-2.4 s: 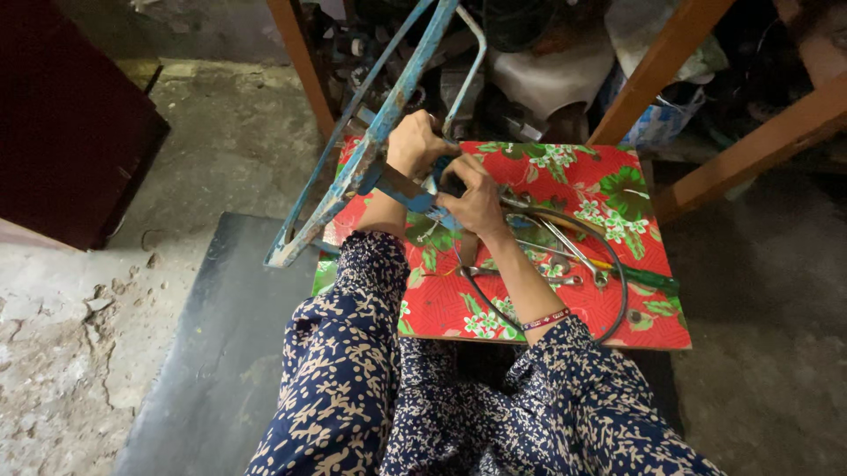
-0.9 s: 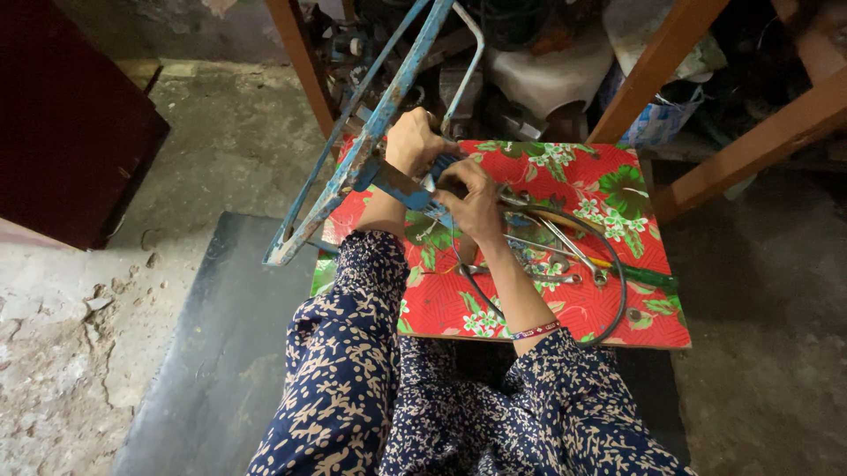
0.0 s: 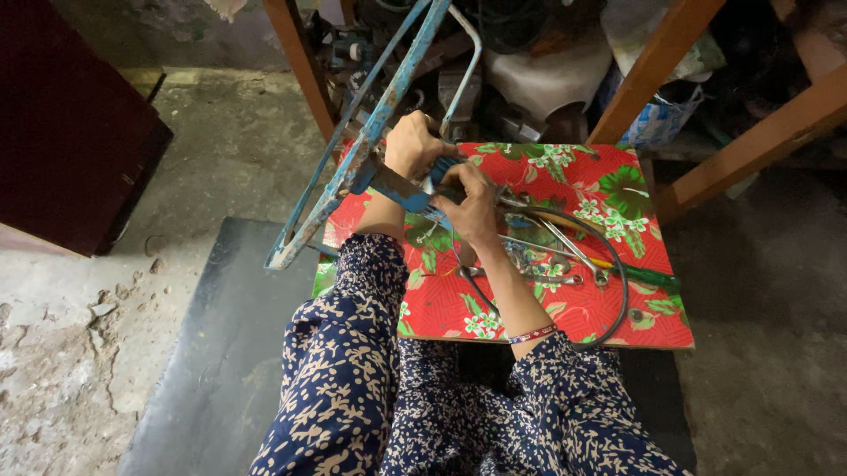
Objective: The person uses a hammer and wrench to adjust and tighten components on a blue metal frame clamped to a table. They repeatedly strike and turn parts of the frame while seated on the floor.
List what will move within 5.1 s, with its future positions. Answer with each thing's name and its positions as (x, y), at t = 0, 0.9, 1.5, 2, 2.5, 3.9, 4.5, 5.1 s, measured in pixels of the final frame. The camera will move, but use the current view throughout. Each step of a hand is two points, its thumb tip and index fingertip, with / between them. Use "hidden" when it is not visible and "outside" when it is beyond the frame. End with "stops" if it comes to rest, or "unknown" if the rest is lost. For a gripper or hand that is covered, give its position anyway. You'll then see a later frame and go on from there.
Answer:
left hand: (458, 151)/(433, 135) (458, 152)/(432, 141) (461, 154)/(434, 141) (460, 153)/(433, 139) (460, 152)/(433, 137) (453, 226)/(421, 179) (453, 222)/(415, 190) (436, 223)/(383, 206)

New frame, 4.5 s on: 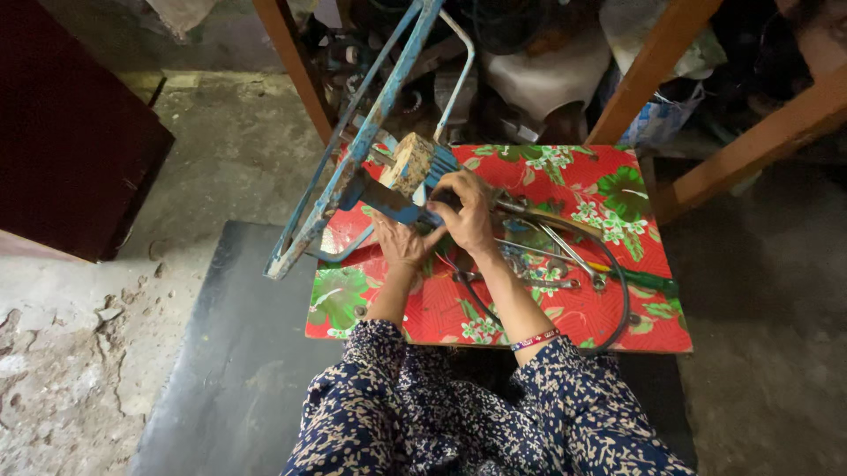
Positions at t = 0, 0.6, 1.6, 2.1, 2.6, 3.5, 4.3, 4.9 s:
silver ring wrench: (528, 282) (528, 282) (533, 290) (511, 202) (493, 190) (482, 148) (487, 211) (492, 164)
left hand: (447, 225)/(409, 194) (430, 226)/(377, 210) stops
right hand: (424, 203)/(438, 193) (430, 202)/(430, 191) (497, 273)/(496, 262) (460, 197)/(458, 196) (450, 187)/(450, 184) (447, 197)/(443, 188) (444, 210)/(444, 206) (447, 197)/(442, 188)

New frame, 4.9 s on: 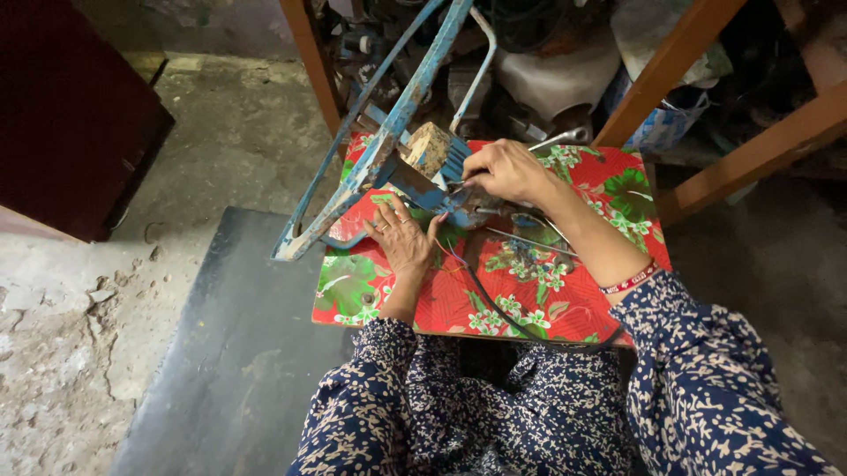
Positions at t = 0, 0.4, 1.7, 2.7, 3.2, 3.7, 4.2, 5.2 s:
silver ring wrench: (520, 153) (503, 128) (517, 198) (513, 140) (505, 131) (510, 209) (522, 175) (506, 127)
right hand: (470, 185)/(466, 176) (458, 174)/(452, 163) (473, 192)/(473, 195) (467, 180)/(467, 175) (464, 171)/(456, 167) (467, 196)/(471, 196) (477, 182)/(478, 178) (460, 176)/(458, 165)

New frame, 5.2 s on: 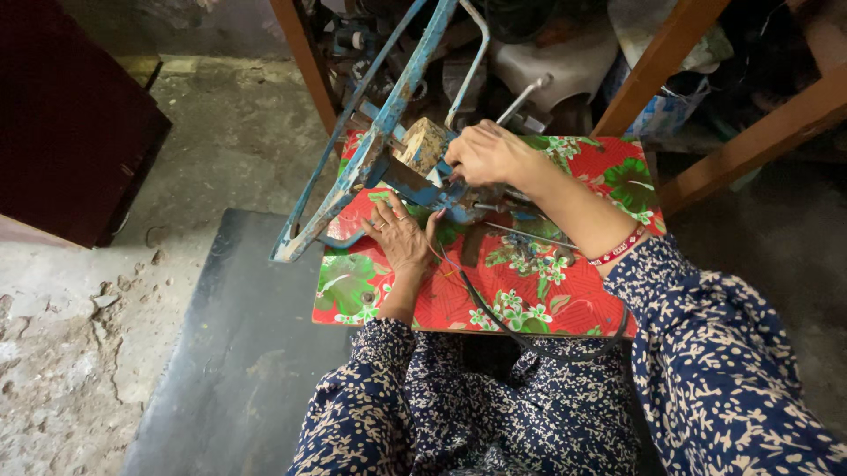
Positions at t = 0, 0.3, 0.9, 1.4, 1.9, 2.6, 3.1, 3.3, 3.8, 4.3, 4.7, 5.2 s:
silver ring wrench: (499, 123) (503, 192) (512, 188) (515, 150) (505, 181) (516, 175) (497, 126) (499, 126) (505, 207) (517, 160) (500, 128) (502, 197)
right hand: (454, 174)/(452, 163) (459, 188)/(467, 190) (470, 185)/(478, 189) (460, 181)/(465, 174) (459, 186)/(470, 189) (471, 182)/(482, 184) (456, 177)/(460, 170) (458, 176)/(457, 170) (457, 187)/(471, 195) (463, 184)/(480, 182) (455, 177)/(459, 168) (453, 186)/(468, 193)

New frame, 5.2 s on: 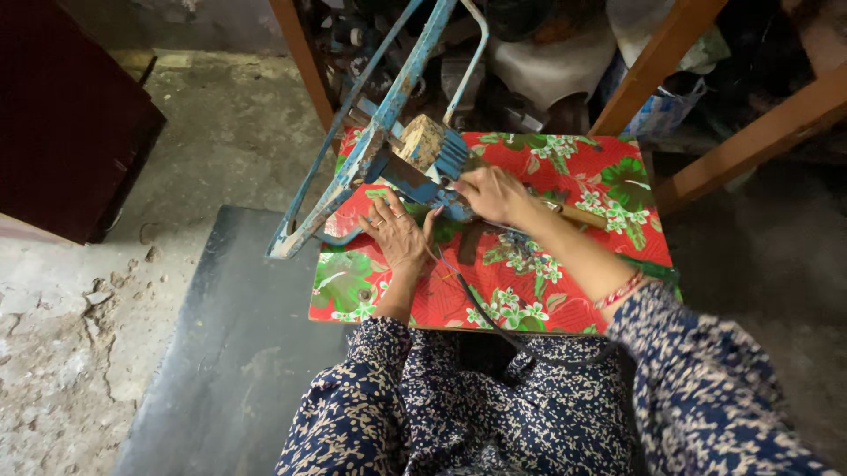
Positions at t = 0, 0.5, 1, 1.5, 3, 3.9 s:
silver ring wrench: (500, 196) (513, 183) (503, 129) (493, 117) (519, 167) (494, 117)
right hand: (452, 184)/(466, 191) (464, 183)/(474, 186) (452, 176)/(458, 168) (458, 173)/(461, 162) (472, 176)/(469, 173) (461, 175)/(463, 169)

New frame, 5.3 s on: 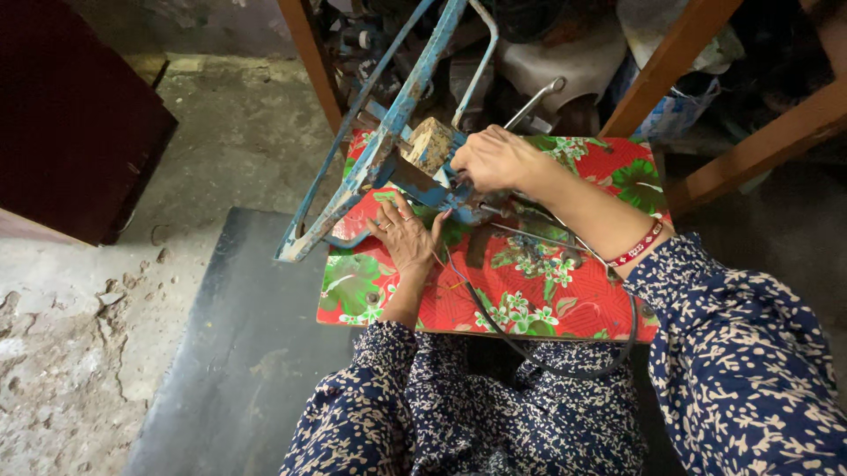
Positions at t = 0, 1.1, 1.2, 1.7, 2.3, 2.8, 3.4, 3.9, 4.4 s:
silver ring wrench: (507, 127) (526, 166) (525, 155) (505, 130) (508, 211) (522, 187) (509, 126) (514, 185) (513, 202)
right hand: (474, 177)/(463, 174) (477, 185)/(484, 184) (472, 181)/(480, 180) (476, 184)/(470, 175) (465, 189)/(474, 198) (479, 187)/(485, 190) (468, 181)/(469, 172) (464, 184)/(474, 189) (471, 197)/(475, 200)

